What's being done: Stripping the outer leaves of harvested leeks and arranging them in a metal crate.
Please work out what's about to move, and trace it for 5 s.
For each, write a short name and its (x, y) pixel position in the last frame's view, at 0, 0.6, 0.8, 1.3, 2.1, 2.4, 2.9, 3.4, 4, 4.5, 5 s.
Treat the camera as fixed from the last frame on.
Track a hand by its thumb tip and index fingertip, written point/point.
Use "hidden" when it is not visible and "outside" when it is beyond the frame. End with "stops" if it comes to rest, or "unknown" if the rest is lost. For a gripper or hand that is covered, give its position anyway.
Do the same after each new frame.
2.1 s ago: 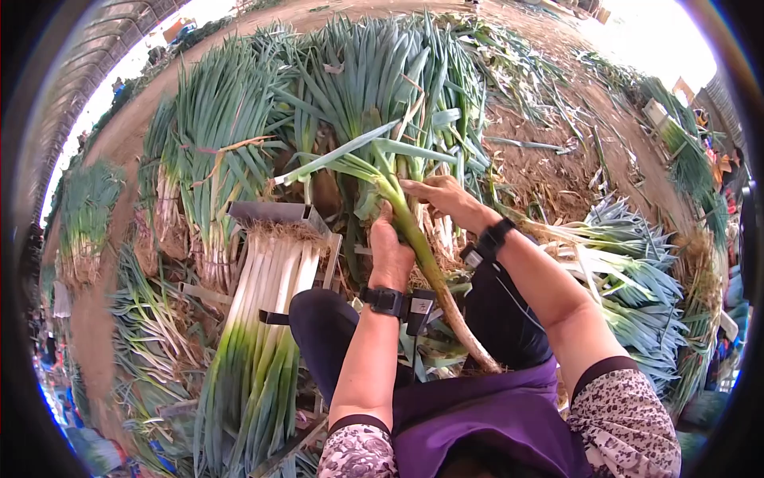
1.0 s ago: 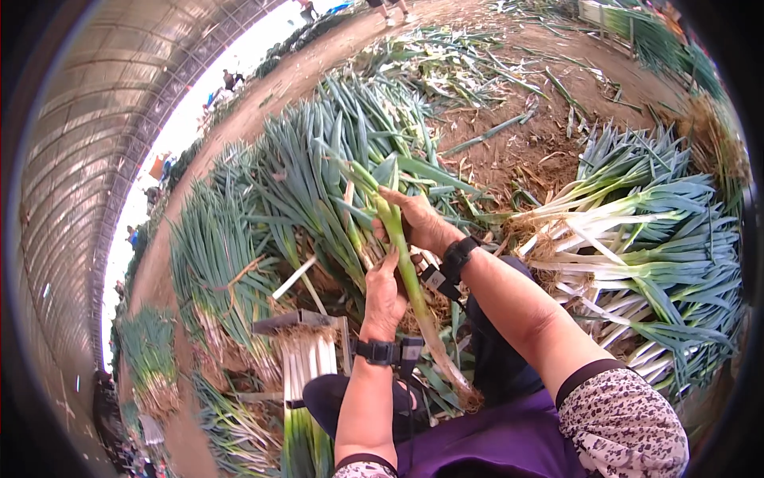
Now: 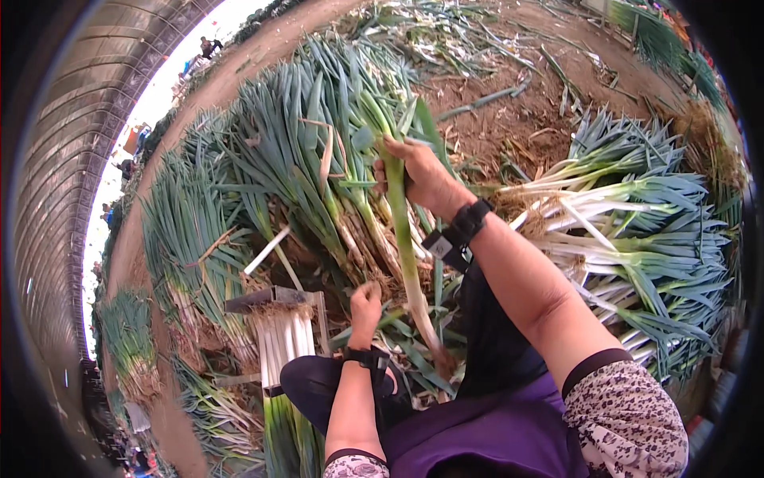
thick leek: (398, 197) (400, 214) (413, 214) (420, 200) (412, 223) (411, 224) (415, 210) (377, 230) (399, 200) (396, 197) (395, 193)
left hand: (376, 283)/(373, 282) (399, 227)/(403, 225) (412, 229)/(415, 223) (422, 296)/(423, 293) (411, 251)/(411, 249) (391, 255)/(397, 256) (405, 276)/(393, 265) (390, 258)/(379, 248) (390, 273)/(375, 260) (391, 240)/(393, 235) (373, 259)/(381, 259)
right hand: (385, 138)/(383, 148) (378, 157)/(377, 166) (388, 154)/(388, 161) (410, 134)/(408, 144) (390, 157)/(379, 174) (395, 148)/(377, 171) (398, 140)/(396, 153) (365, 208)/(364, 197) (382, 169)/(382, 160) (387, 164)/(382, 152) (383, 155)/(380, 143)

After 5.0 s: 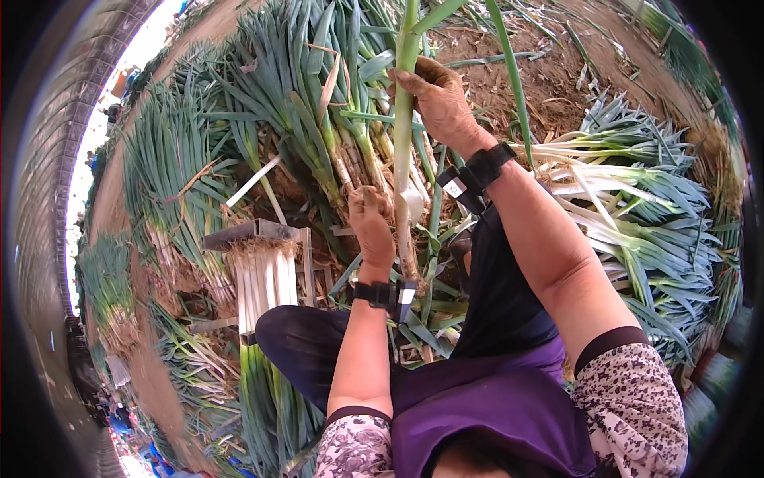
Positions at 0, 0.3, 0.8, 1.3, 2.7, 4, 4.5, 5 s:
thick leek: (403, 117) (409, 117) (452, 101) (456, 114) (467, 108) (228, 222) (103, 367) (286, 347)
strip of outer leek skin: (413, 203) (413, 242) (413, 297) hidden (341, 338) hidden hidden hidden
left hand: (367, 191)/(376, 192) (407, 202)/(399, 204) (411, 285)/(404, 271) (429, 218)/(435, 229) (340, 354)/(334, 342) (219, 230)/(227, 232) (114, 368)/(105, 369) (286, 367)/(276, 368)
right hand: (395, 72)/(392, 62) (399, 69)/(402, 61) (464, 35)/(462, 35) (482, 59)/(462, 66) (507, 66)/(494, 76) (349, 243)/(344, 224) (375, 224)/(376, 213) (285, 256)/(286, 252)

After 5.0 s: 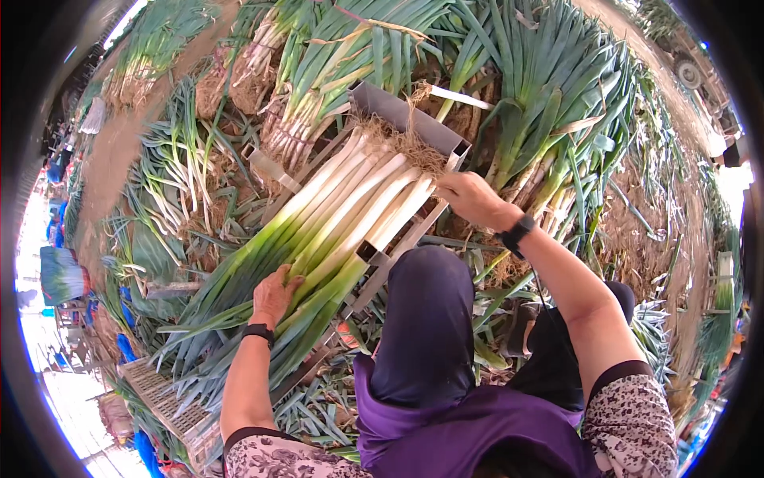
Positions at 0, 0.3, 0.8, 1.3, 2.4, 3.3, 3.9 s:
peeled white leek: (480, 104) (480, 104) (480, 104) (500, 103) (562, 149) (496, 156) (556, 284)
left hand: (302, 281)/(285, 270) (304, 288)/(301, 278) (299, 290)/(296, 281) (287, 297)/(286, 290) (544, 141)/(529, 159) (415, 207)/(410, 227) (565, 327)/(545, 308)
right hand: (441, 193)/(440, 189) (392, 186)/(387, 169) (489, 126)/(477, 139) (478, 94)/(482, 101) (534, 170)/(536, 186) (529, 198)/(522, 181) (566, 308)/(555, 315)

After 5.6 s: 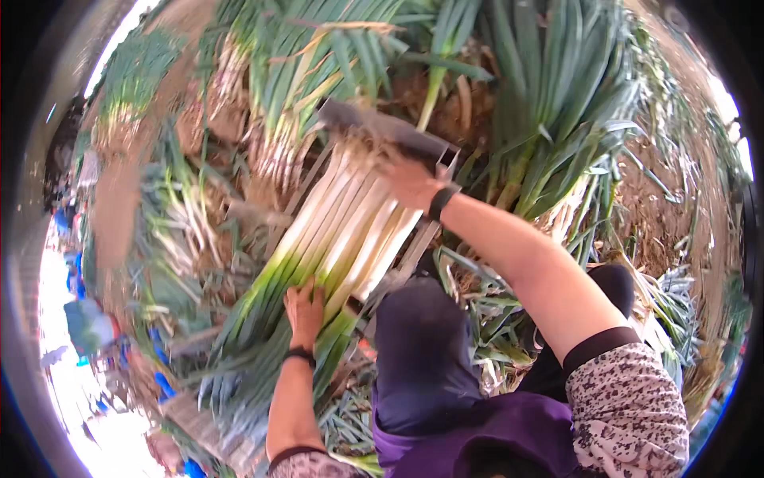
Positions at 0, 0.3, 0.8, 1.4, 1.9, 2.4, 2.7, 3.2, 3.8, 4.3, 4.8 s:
slender leek: (436, 81) (436, 81) (441, 84) (556, 114) (595, 226) (538, 241) (452, 329) (257, 366) (320, 318) (329, 309) (301, 304)
left hand: (329, 286)/(320, 273) (316, 291)/(312, 279) (316, 297)/(312, 284) (316, 254)/(309, 253) (580, 138)/(565, 162) (568, 206)/(570, 168) (201, 352)/(234, 245) (193, 413)/(204, 391) (293, 403)/(271, 372) (236, 324)/(251, 322) (301, 336)/(284, 318)
right hand: (406, 181)/(392, 165) (456, 220)/(452, 222) (423, 136)/(424, 128) (566, 167)/(561, 161) (613, 346)/(616, 313) (650, 353)/(677, 327) (636, 306)/(642, 298) (428, 193)/(391, 187) (427, 196)/(406, 198) (424, 190)/(408, 183) (404, 199)/(395, 187)

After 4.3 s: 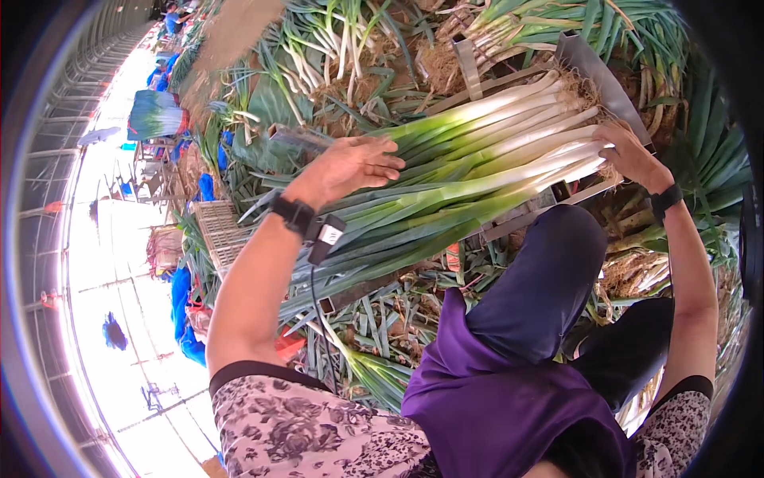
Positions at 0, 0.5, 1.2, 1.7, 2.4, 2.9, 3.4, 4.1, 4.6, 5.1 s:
slender leek: (460, 191) (473, 158) (454, 110) (451, 105) (456, 116) hidden hidden hidden hidden hidden
bunch of peeled leeks: hidden hidden hidden hidden hidden hidden (616, 454) (616, 454) (619, 446) (659, 463)
left hand: (387, 140)/(394, 150) (422, 198)/(415, 172) (413, 154)/(413, 126) (419, 136)/(410, 115) (403, 143)/(391, 125) (407, 109)/(393, 91) (490, 82)/(467, 70) (635, 226)/(622, 208) (642, 237)/(629, 215) (649, 434)/(661, 445)
right hand: (607, 153)/(600, 138) (591, 147)/(586, 133) (551, 99)/(541, 87) (542, 91)/(523, 72) (507, 107)/(513, 76) (581, 404)/(583, 401) (621, 411)/(629, 413) (623, 411)/(633, 405) (616, 420)/(627, 419) (661, 443)/(669, 443)

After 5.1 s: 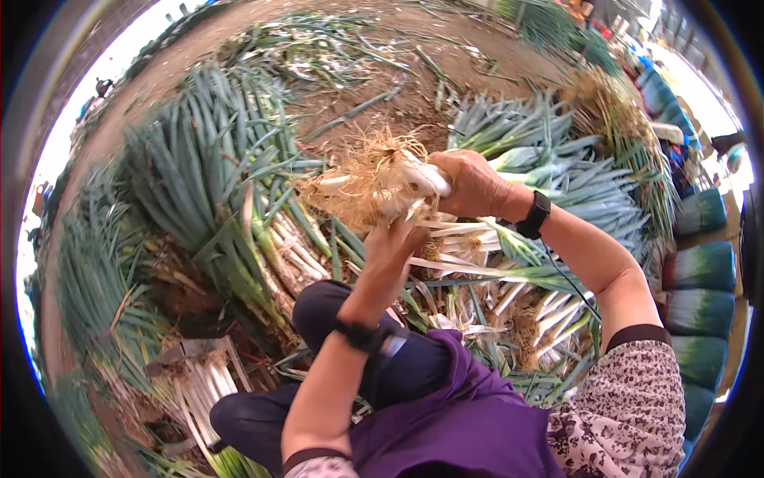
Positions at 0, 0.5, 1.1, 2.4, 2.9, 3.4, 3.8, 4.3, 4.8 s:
bunch of peeled leeks: (460, 179) (413, 206) (387, 239) (330, 317) (224, 214) hidden (194, 477) (208, 452) (214, 459)
left hand: (416, 249)/(420, 219) (359, 220)/(353, 208) (308, 226)/(303, 211) (343, 279)/(341, 246) (316, 180)/(228, 166) unknown
right hand: (434, 200)/(433, 177) (385, 232)/(380, 206) (364, 242)/(355, 219) (192, 297)/(203, 289) unknown

